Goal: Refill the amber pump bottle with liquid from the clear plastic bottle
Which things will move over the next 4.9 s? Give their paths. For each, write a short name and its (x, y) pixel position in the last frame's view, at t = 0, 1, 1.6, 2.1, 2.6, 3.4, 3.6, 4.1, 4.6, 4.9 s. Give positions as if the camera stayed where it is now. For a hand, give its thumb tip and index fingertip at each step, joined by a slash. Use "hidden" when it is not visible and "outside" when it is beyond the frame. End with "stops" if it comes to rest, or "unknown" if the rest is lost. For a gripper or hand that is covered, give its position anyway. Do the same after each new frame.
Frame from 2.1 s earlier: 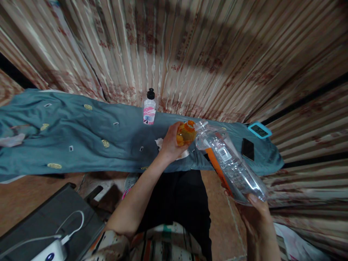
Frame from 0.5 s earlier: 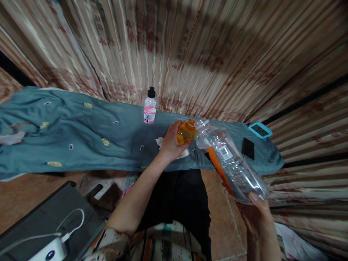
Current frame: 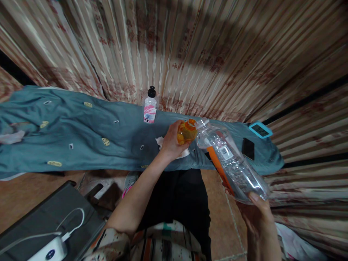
right hand: (247, 187)/(243, 171) (248, 188)/(243, 171) (248, 187)/(244, 171) (248, 188)/(243, 170) (248, 188)/(245, 170) (246, 191)/(241, 176) (246, 190)/(241, 175) (247, 190)/(242, 178) (247, 190)/(240, 181) (249, 190)/(244, 175)

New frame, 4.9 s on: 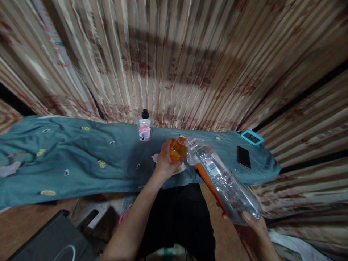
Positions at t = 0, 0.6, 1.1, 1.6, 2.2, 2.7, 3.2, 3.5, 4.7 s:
right hand: (242, 205)/(238, 188) (245, 211)/(240, 197) (242, 212)/(239, 195) (239, 211)/(238, 192) stops

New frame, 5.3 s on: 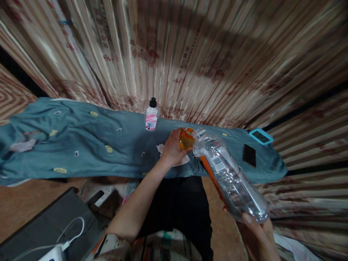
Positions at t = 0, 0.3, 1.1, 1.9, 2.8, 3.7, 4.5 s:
clear plastic bottle with orange label: (228, 176) (228, 176) (227, 176) (226, 174) (223, 175) (222, 177) (219, 181)
right hand: (241, 207)/(241, 188) (242, 206)/(240, 188) (240, 206)/(240, 187) (239, 205)/(238, 185) (241, 201)/(235, 185) (240, 204)/(233, 192) (248, 209)/(228, 196)

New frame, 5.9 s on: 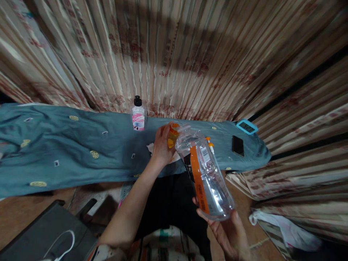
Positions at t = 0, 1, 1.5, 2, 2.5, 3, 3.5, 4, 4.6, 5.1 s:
right hand: (234, 204)/(214, 190) (231, 205)/(211, 190) (229, 211)/(221, 202) (228, 214)/(213, 197) (230, 212)/(214, 196) (233, 212)/(215, 192) (238, 215)/(217, 194) (240, 217)/(218, 195) (243, 216)/(220, 195) (246, 218)/(216, 198)

